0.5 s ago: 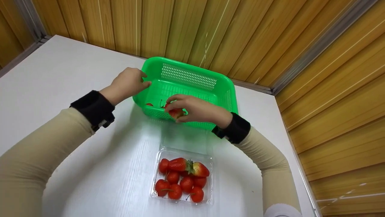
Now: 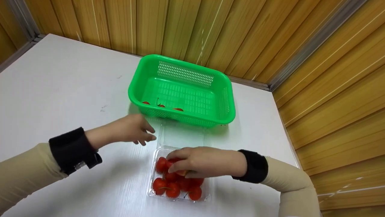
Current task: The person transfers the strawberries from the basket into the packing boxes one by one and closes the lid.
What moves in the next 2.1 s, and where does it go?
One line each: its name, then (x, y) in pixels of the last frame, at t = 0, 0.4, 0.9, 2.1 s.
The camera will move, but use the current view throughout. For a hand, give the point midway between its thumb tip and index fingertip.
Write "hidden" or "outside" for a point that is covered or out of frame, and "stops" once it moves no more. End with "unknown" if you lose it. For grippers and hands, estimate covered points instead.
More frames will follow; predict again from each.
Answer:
plump red strawberry with yellowish top: (179, 168) (176, 179) stops
left hand: (158, 139) (156, 164) (158, 174) (159, 106)
right hand: (180, 176) (183, 192) (181, 191) (184, 144)

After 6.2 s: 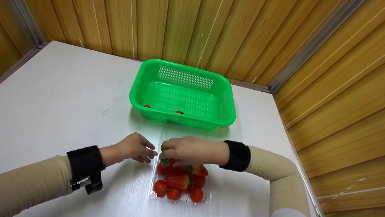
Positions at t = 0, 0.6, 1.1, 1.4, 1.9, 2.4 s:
small red strawberry with green leaves: (165, 165) hidden hidden hidden (161, 178) (162, 177)
left hand: (159, 155) (162, 162) (162, 161) (162, 161) (162, 152) (144, 93)
right hand: (171, 166) (166, 178) (167, 180) (166, 179) (171, 175) (183, 127)

